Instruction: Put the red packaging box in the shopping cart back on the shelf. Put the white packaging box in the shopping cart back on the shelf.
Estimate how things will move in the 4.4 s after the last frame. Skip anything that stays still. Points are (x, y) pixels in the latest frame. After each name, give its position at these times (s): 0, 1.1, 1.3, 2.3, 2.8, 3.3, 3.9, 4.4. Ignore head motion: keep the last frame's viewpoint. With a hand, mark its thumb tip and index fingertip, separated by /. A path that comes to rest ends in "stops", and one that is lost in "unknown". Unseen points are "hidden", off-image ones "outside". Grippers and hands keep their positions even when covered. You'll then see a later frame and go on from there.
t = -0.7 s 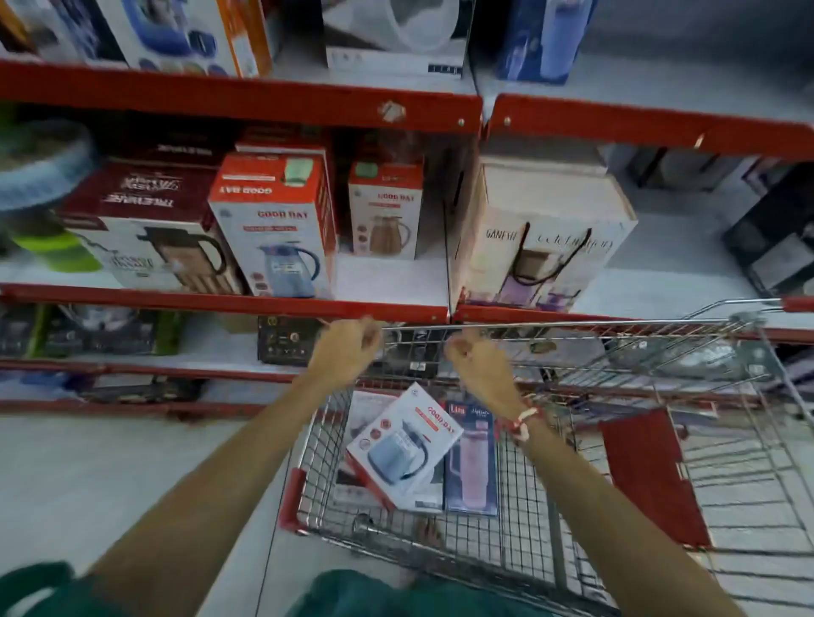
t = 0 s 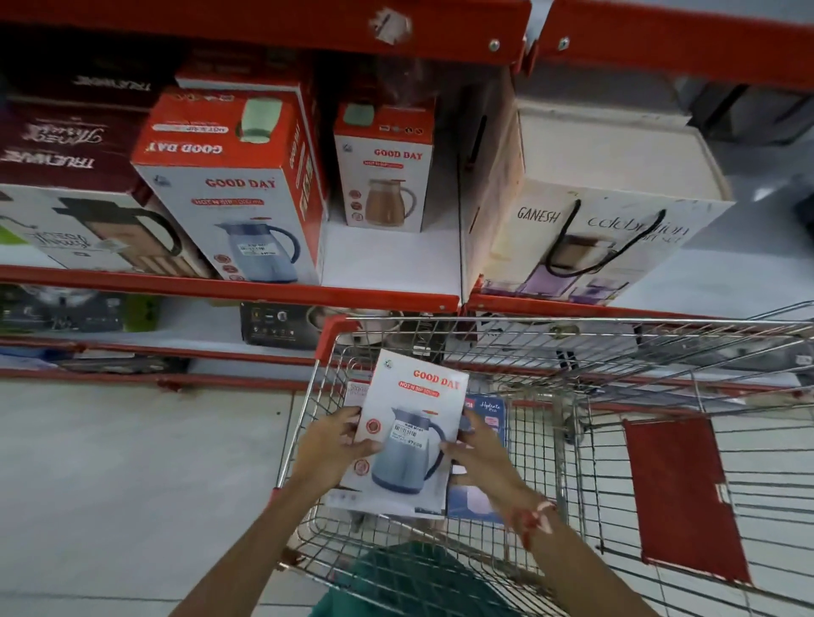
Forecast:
red and white Good Day kettle box: (407, 435) (387, 216) (384, 216) stops
white Rishabh casserole box: (350, 477) (350, 477) (350, 477) (392, 439) (398, 426) (403, 437) (440, 171) outside
left hand: (382, 448)/(370, 415) (359, 266)/(333, 238) (355, 263)/(331, 238) (366, 461)/(343, 437) (356, 457)/(347, 440) (326, 467)/(309, 434) (299, 267)/(262, 202) outside
right hand: (442, 450)/(449, 410) (417, 260)/(439, 243) (419, 262)/(437, 248) (430, 453)/(436, 452) (440, 440)/(454, 428) (496, 435)/(499, 408) (580, 248)/(623, 171) outside

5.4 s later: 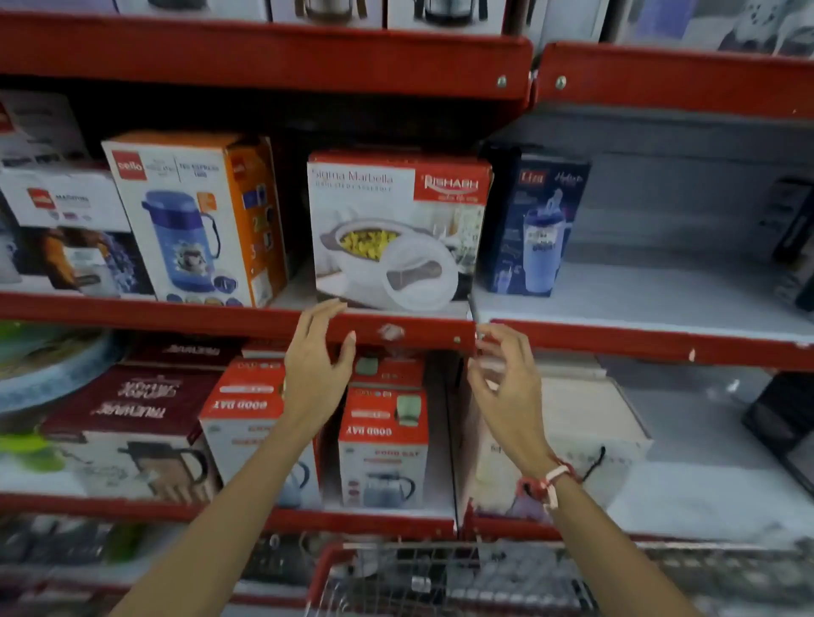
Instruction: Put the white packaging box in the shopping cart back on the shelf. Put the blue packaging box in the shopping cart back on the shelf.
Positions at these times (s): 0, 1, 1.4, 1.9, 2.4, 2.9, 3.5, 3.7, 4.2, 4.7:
blue Liza tumbler box: hidden outside outside outside (528, 389) (540, 234) (547, 247) (550, 248) (559, 240) (559, 240)
left hand: (349, 331)/(343, 304) outside outside outside (492, 469)/(482, 368) (505, 283)/(497, 201) (505, 275)/(507, 229) (507, 281)/(508, 234) (380, 233)/(319, 200) (357, 240)/(327, 205)
right hand: (476, 361)/(479, 326) outside outside outside (591, 457)/(612, 406) (578, 259)/(597, 235) (570, 281)/(590, 258) (566, 279)/(595, 252) (443, 274)/(487, 230) (480, 272)/(513, 224)

